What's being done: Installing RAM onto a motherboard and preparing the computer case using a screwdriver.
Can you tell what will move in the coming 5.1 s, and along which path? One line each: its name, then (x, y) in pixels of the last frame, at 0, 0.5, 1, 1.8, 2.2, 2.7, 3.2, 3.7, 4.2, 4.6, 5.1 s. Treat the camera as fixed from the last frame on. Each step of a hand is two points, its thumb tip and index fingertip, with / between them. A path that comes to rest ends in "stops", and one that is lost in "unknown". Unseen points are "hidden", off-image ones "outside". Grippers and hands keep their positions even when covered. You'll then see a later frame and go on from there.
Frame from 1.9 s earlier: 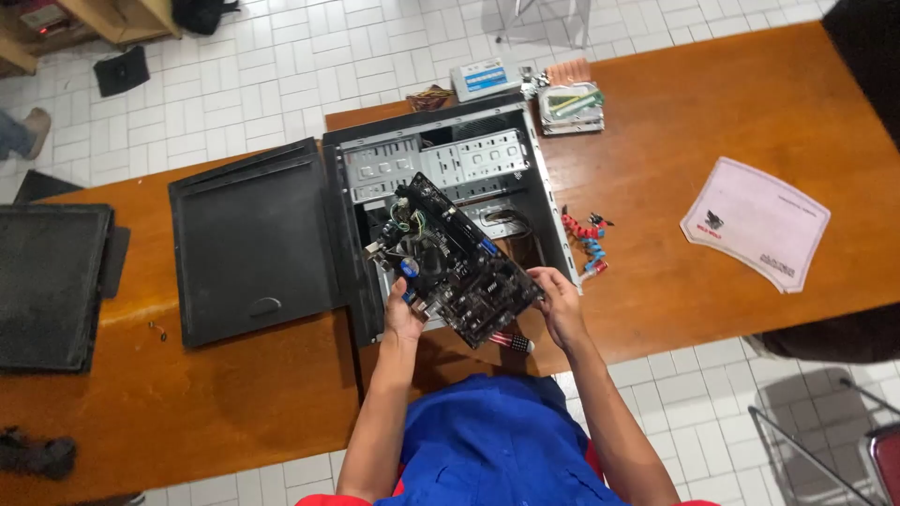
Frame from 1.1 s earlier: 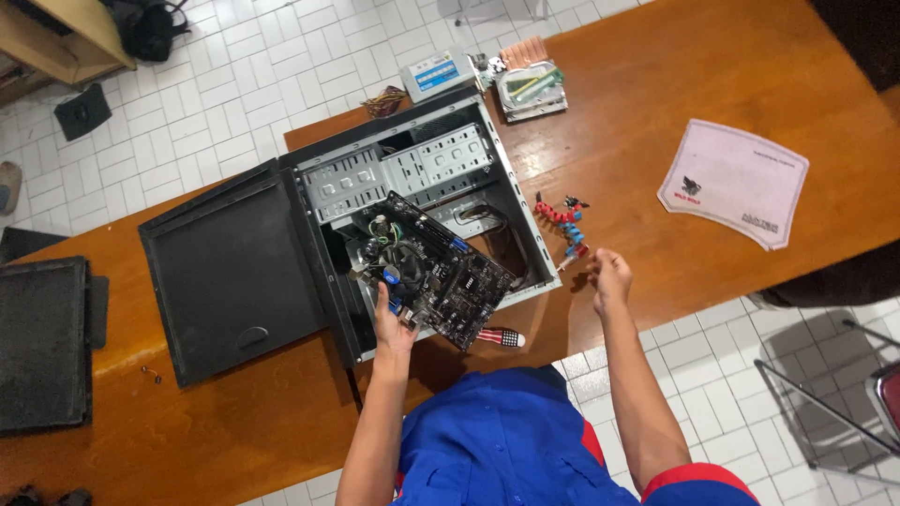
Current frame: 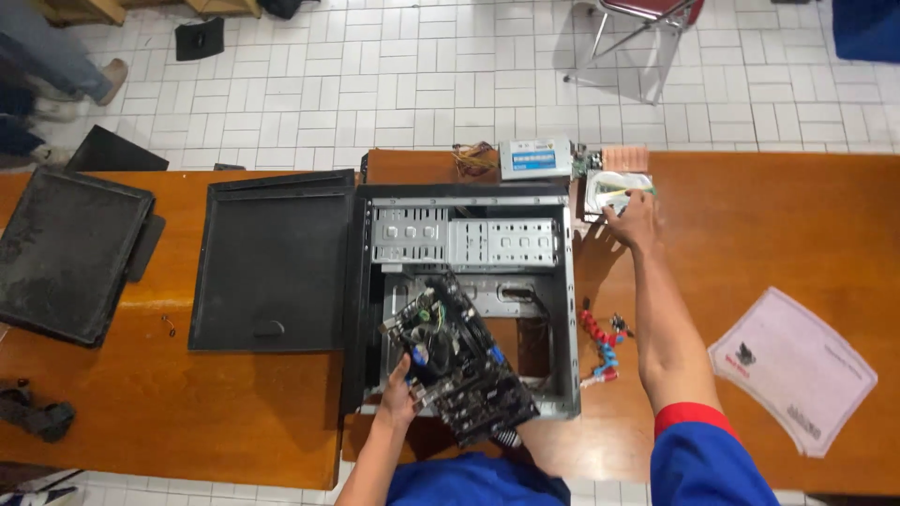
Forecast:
black motherboard with CPU fan: (458, 361) (453, 350) (456, 353) (449, 354) (449, 345) (467, 343) (447, 351) (415, 374) (407, 388) (407, 392) (426, 378)
green RAM stick: (615, 195) hidden hidden hidden (605, 265) (645, 249) (525, 317) (476, 339) (551, 374) (472, 365) (436, 364)
silver hard drive: (619, 195) (619, 197) (623, 220) (620, 265) stops
graphics card with copper heatsink: (613, 159) (609, 160) (609, 182) (611, 234) stops
left hand: (410, 355)/(429, 343) (407, 352)/(426, 352) (409, 350)/(425, 343) (402, 345)/(421, 346) (400, 339)/(420, 339) (417, 328)/(433, 323) (402, 350)/(399, 342) (375, 380)/(373, 344) (363, 391)/(367, 350) (376, 412)/(368, 368) (397, 403)/(381, 359)
right hand: (605, 206)/(629, 194) (574, 170)/(603, 133) (572, 209)/(597, 173) (582, 252)/(612, 238) (615, 282)/(614, 262) (646, 261)/(643, 263) (509, 330)/(518, 319) (468, 355)/(467, 343) (549, 384)/(539, 366) (459, 385)/(474, 351) (435, 395)/(428, 371)

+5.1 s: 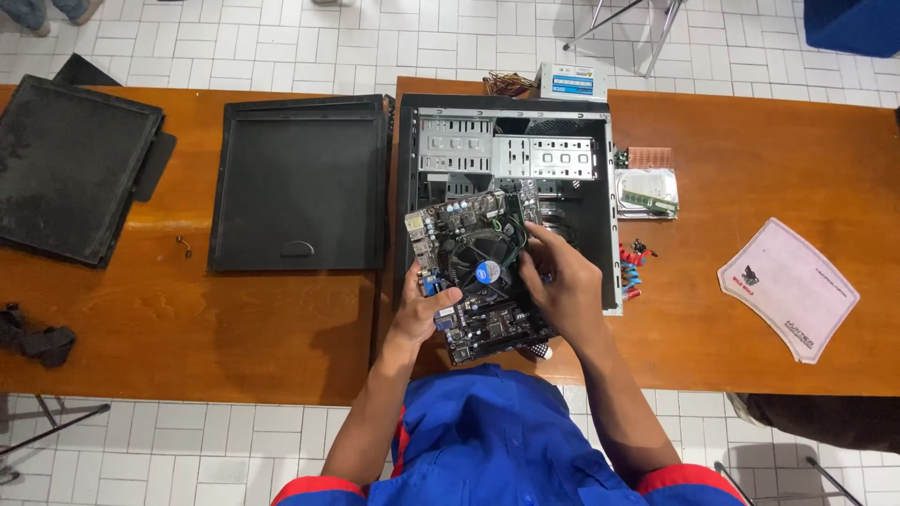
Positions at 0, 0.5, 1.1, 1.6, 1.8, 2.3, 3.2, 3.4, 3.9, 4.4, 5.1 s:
black motherboard with CPU fan: (481, 277) (483, 276) (484, 274) (483, 272) (484, 272) (486, 270) (490, 283) (490, 281) (491, 282) (489, 282) (500, 295)
green RAM stick: (519, 233) (531, 232) (529, 231) (525, 224) (521, 224) (520, 222) (538, 252) (535, 247) (528, 241) (526, 243) (545, 263)
left hand: (454, 299)/(433, 261) (453, 297)/(428, 262) (482, 284)/(435, 239) (445, 288)/(430, 252) (448, 284)/(433, 251) (449, 284)/(434, 255) (473, 308)/(442, 248) (477, 298)/(447, 245) (450, 283)/(440, 252) (450, 287)/(435, 255) (472, 309)/(459, 253)
right hand: (526, 255)/(526, 225) (537, 250)/(543, 222) (535, 248)/(541, 223) (530, 243)/(539, 224) (528, 244)/(535, 229) (527, 234)/(532, 230) (539, 260)/(531, 229) (541, 256)/(532, 226) (534, 265)/(536, 227) (542, 287)/(544, 239) (548, 244)/(542, 233)

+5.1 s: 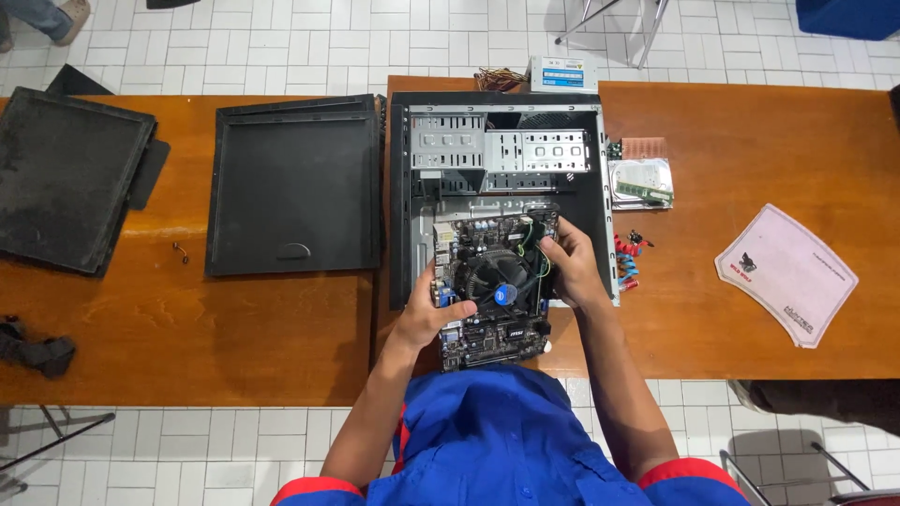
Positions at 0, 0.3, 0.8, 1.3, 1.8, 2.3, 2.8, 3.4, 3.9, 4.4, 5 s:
black motherboard with CPU fan: (494, 290) (498, 293) (487, 291) (484, 285) (485, 283) (480, 281) (488, 285) (492, 293) (508, 284) (559, 276) (591, 280)
green RAM stick: (537, 256) (543, 264) (531, 251) (505, 236) (507, 235) (507, 236) (532, 254) (532, 258) (541, 240) (573, 233) (566, 250)
left hand: (466, 305)/(452, 250) (481, 318)/(470, 254) (468, 292)/(451, 252) (426, 260)/(421, 248) (451, 243)/(425, 239) (427, 263)/(417, 247) (449, 282)/(441, 256) (454, 284)/(433, 265) (469, 275)/(458, 255) (434, 259)/(474, 246) (528, 216)/(532, 214)
right hand: (539, 237)/(533, 226) (551, 239)/(541, 220) (567, 222)/(532, 211) (517, 261)/(507, 249) (518, 266)/(509, 257) (520, 263)/(509, 244) (519, 327)/(543, 211) (526, 327)/(516, 236) (561, 270)/(587, 195) (579, 273)/(584, 243) (604, 275)/(602, 245)

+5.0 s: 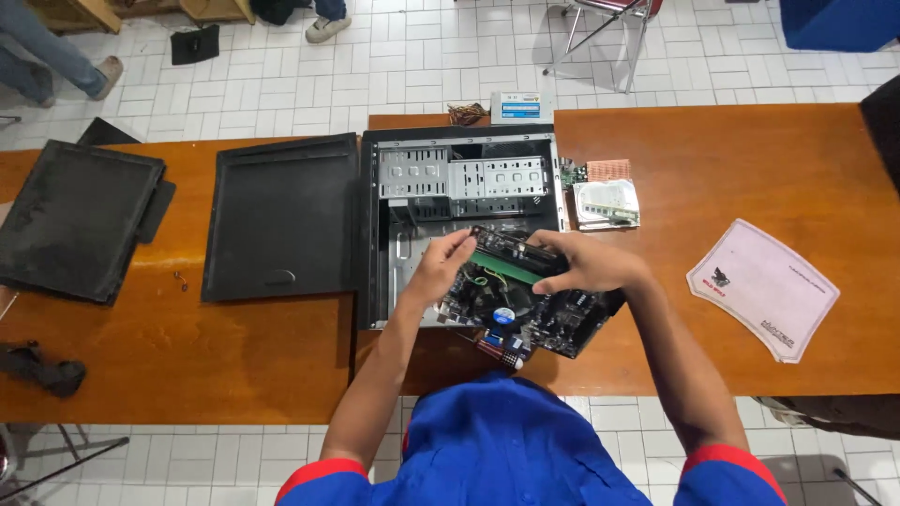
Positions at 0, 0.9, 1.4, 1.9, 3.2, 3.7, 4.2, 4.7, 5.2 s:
black motherboard with CPU fan: (527, 295) (521, 288) (491, 295) (480, 291) (483, 298) (499, 297) (534, 302) (524, 314) (512, 326)
green RAM stick: (503, 267) (499, 254) (466, 263) (457, 262) (463, 269) (480, 264) (517, 270) (508, 284) (500, 288)
green RAM stick: (610, 212) (610, 212) (610, 212) (610, 212) (612, 228) (642, 197) (609, 206) (542, 252) (512, 273)
left hand: (471, 237)/(480, 235) (458, 253)/(457, 238) (439, 260)/(419, 266) (435, 260)/(413, 270) (430, 276)/(429, 271) (471, 253)/(448, 254) (492, 265)/(494, 247) (475, 272)/(481, 255) (476, 278)/(485, 268)
right hand: (529, 290)/(531, 262) (551, 259)/(550, 256) (670, 224)/(663, 224) (617, 298)/(617, 299) (621, 218)/(626, 212) (650, 182)/(647, 183) (612, 193)/(604, 178) (545, 244)/(535, 234) (504, 264)/(500, 261)

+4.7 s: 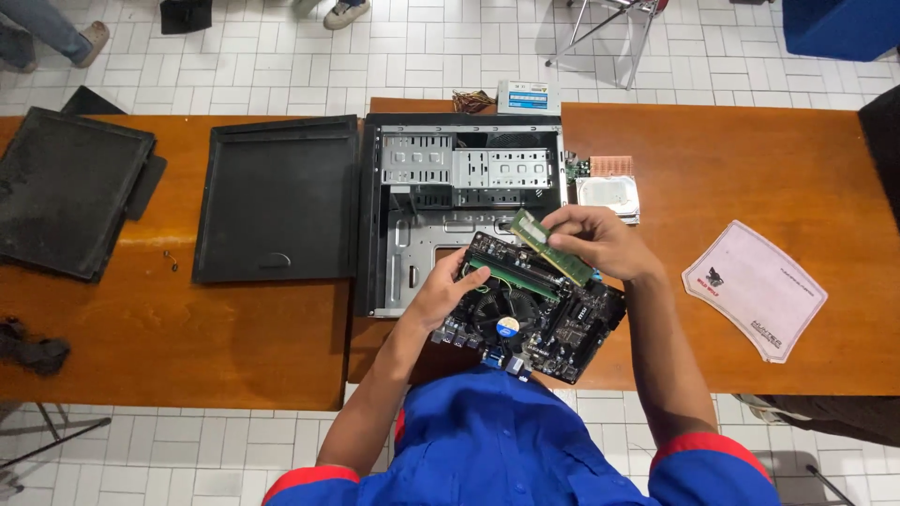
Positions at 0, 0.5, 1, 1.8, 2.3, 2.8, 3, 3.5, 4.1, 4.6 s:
black motherboard with CPU fan: (529, 309) (517, 321) (515, 321) (517, 312) (517, 311) (515, 310) (514, 310) (511, 308) (514, 298) (503, 293)
green RAM stick: (513, 278) (507, 283) (504, 282) (508, 274) (506, 271) (504, 271) (504, 271) (487, 265) hidden hidden
green RAM stick: (550, 247) (519, 268) (509, 269) (513, 261) (513, 260) (512, 259) (510, 257) (500, 254) (504, 268) (504, 283)
left hand: (482, 266)/(487, 248) (483, 272)/(491, 262) (483, 267)/(489, 261) (483, 261)/(489, 251) (478, 264)/(482, 245) (469, 263)/(471, 245) (465, 262)/(468, 248) (467, 265)/(464, 249) (486, 272)/(489, 250) (486, 290)/(484, 263)
right hand: (553, 240)/(543, 230) (512, 258)/(507, 255) (507, 266)/(507, 261) (512, 260)/(518, 257) (512, 256)/(517, 253) (511, 256)/(517, 253) (510, 256)/(517, 253) (506, 262)/(516, 258) (504, 282)/(511, 243) (511, 314)/(515, 253)

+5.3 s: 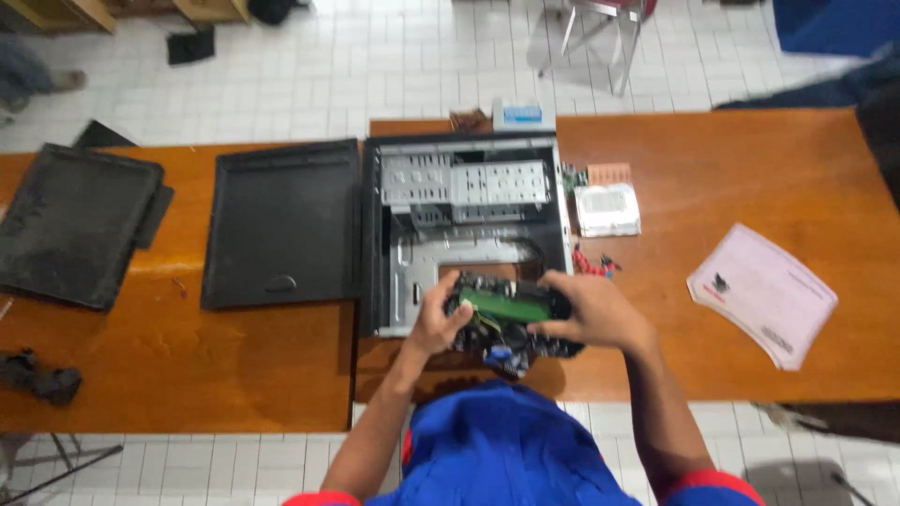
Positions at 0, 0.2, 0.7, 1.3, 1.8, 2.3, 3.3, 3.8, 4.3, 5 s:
black motherboard with CPU fan: (513, 320) (510, 329) (504, 346) (507, 341) (502, 336) (515, 333) (504, 308) (515, 278) stops
green RAM stick: (505, 306) (495, 310) (485, 313) (489, 308) (487, 304) (499, 304) (497, 289) (505, 277) (506, 285) (498, 278)
left hand: (473, 308)/(479, 293) (450, 304)/(458, 303) (439, 304)/(450, 306) (455, 297)/(464, 307) (459, 293)/(461, 308) (459, 293)/(460, 290) (455, 283)/(463, 278) (496, 295)/(471, 252) (494, 298)/(472, 263) (479, 289)/(456, 270)
right hand: (536, 335)/(539, 298) (528, 335)/(529, 301) (500, 328)/(501, 302) (505, 328)/(510, 304) (505, 323)/(508, 296) (521, 324)/(523, 291) (530, 309)/(538, 260) (544, 292)/(562, 247) (549, 294)/(572, 256) (547, 295)/(558, 250)

